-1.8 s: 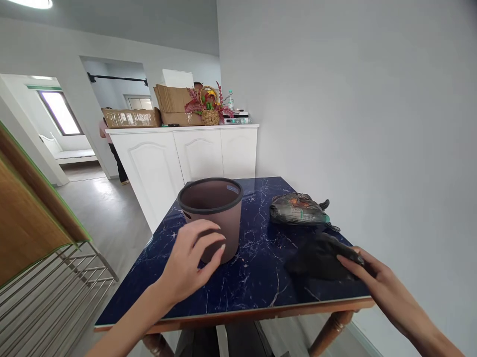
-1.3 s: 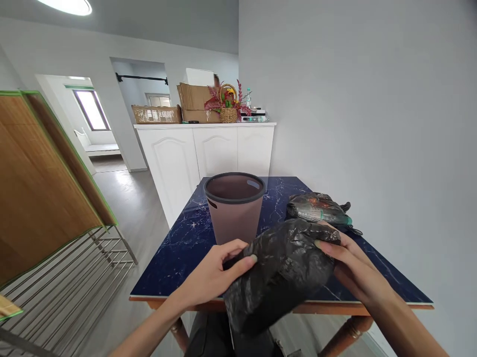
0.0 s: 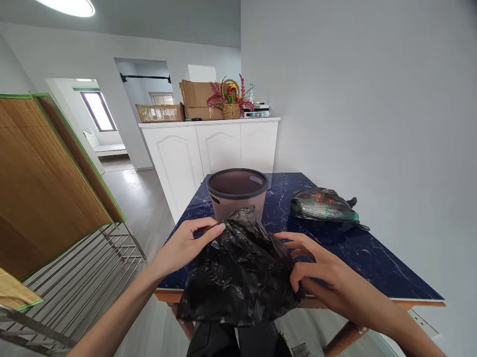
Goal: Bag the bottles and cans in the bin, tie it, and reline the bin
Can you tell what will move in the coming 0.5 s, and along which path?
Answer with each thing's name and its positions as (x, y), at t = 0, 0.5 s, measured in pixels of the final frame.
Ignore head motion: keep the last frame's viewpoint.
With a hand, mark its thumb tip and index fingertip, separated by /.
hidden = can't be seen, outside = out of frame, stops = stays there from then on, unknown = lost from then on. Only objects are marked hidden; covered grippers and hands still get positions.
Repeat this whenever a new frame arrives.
black bin liner: (238, 273) (245, 257)
left hand: (225, 226)/(216, 243) (226, 220)/(224, 232)
right hand: (300, 273)/(297, 295) (286, 257)/(278, 233)

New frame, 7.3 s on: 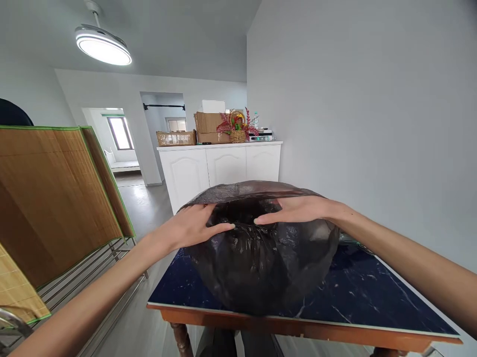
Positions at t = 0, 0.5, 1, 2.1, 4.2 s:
mauve plastic waste bin: (243, 248) (243, 248) (243, 248) (243, 248) (387, 262)
black bin liner: (257, 248) (250, 232) (249, 237) (248, 239) (385, 262)
right hand: (258, 223)/(243, 206) (269, 190)/(256, 199) (279, 215)/(266, 218) (264, 283)/(262, 281) (401, 257)/(397, 238)

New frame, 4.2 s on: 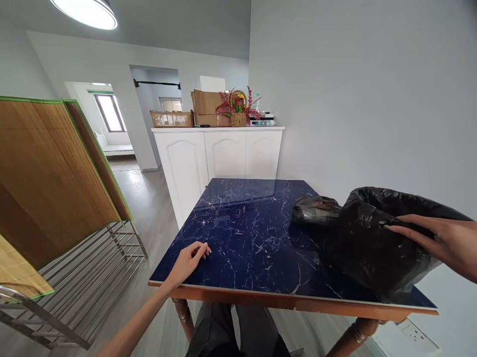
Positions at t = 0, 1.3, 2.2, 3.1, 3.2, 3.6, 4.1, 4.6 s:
translucent black trash bag: (316, 211) (268, 221) (235, 223) (238, 240) (237, 240) (233, 242) (232, 237) (227, 230)
left hand: (209, 244)/(210, 254) (208, 244)/(209, 256) (207, 244)/(208, 253) (229, 212)/(235, 212) (228, 211)/(235, 210) (225, 208)/(234, 205) (221, 207)/(223, 202) (205, 186)/(213, 192)
right hand: (398, 239)/(396, 221) (250, 233)/(245, 214) (257, 222)/(262, 221) (244, 219)/(244, 217) (246, 218)/(243, 218) (247, 223)/(252, 224) (258, 228)/(262, 221) (257, 223)/(261, 222)

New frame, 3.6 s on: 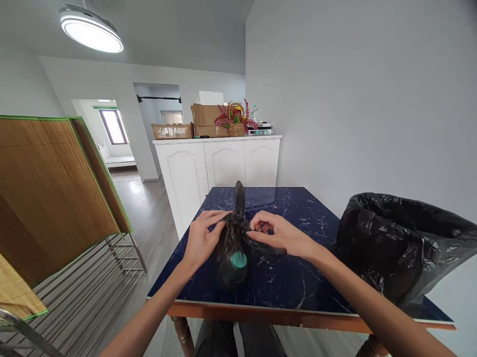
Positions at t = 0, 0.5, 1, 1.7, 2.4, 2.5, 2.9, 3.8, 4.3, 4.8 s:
translucent black trash bag: (234, 254) (233, 248) (228, 241) (238, 253) (238, 238) (235, 230) (245, 229) (240, 248) (240, 251) (243, 245)
clear bottle with teal cap: hidden hidden hidden hidden hidden hidden hidden (232, 252) (249, 266) (257, 255)
left hand: (225, 219)/(234, 215) (221, 218)/(224, 212) (205, 197)/(213, 203) (201, 182)/(208, 185) (211, 161)/(216, 160) (212, 156)/(216, 155) (215, 163)/(222, 166) (231, 268)/(234, 270) (237, 270)/(253, 256) (252, 265)/(259, 246)
right hand: (248, 234)/(253, 235) (258, 238)/(263, 231) (258, 234)/(262, 232) (277, 247)/(294, 247) (289, 227)/(265, 204) (287, 222)/(266, 200) (293, 231)/(279, 212) (256, 277)/(241, 270) (280, 280)/(272, 267) (273, 261)/(274, 249)

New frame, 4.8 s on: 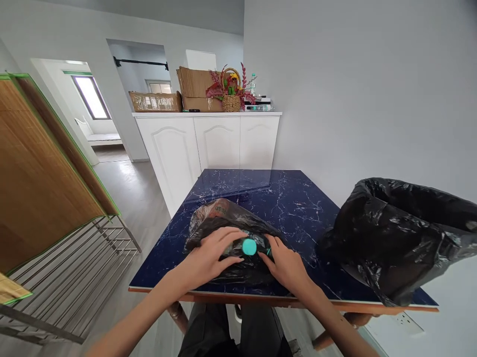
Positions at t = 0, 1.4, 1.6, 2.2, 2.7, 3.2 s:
translucent black trash bag: (231, 236) (224, 222) (224, 226) (233, 226) (233, 236) (227, 235)
clear bottle with teal cap: (246, 248) (185, 193) stops
clear bottle with teal cap: hidden (247, 223) (256, 231) (151, 187) (170, 205) (175, 203)
orange soda can: hidden hidden (209, 210) (209, 210) (206, 233) (204, 236)
left hand: (239, 259)/(249, 238) (246, 235)/(247, 209) (256, 237)/(259, 214) (159, 183)/(147, 177) (177, 198)/(167, 192) (171, 200)/(153, 190)
right hand: (264, 250)/(264, 237) (254, 219)/(253, 213) (261, 232)/(260, 216) (262, 244)/(258, 240) (236, 250)/(211, 235) (220, 243)/(198, 239)

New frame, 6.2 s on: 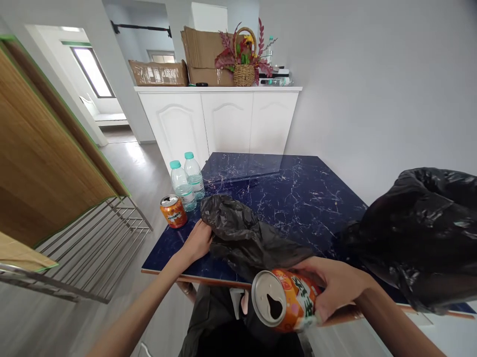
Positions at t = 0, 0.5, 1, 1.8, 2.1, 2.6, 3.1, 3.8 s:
translucent black trash bag: (246, 236) (240, 225) (241, 236) (249, 236) (252, 235) (287, 194) (256, 206) (274, 279)
orange soda can: (287, 299) (247, 267) (130, 257) (160, 232) stops
left hand: (217, 233)/(226, 225) (205, 265)/(209, 237) (150, 264)/(141, 259) (174, 245)/(155, 235) (222, 239)/(224, 228) (166, 188)/(178, 178) (156, 224)/(159, 217) (213, 256)/(225, 230)
right hand: (323, 320)/(269, 290) (267, 315)/(236, 248) (240, 264)/(235, 234) (282, 251)/(285, 217) (284, 224)/(282, 198) (353, 213)/(380, 166) (366, 267)/(357, 239) (360, 286)/(348, 257)

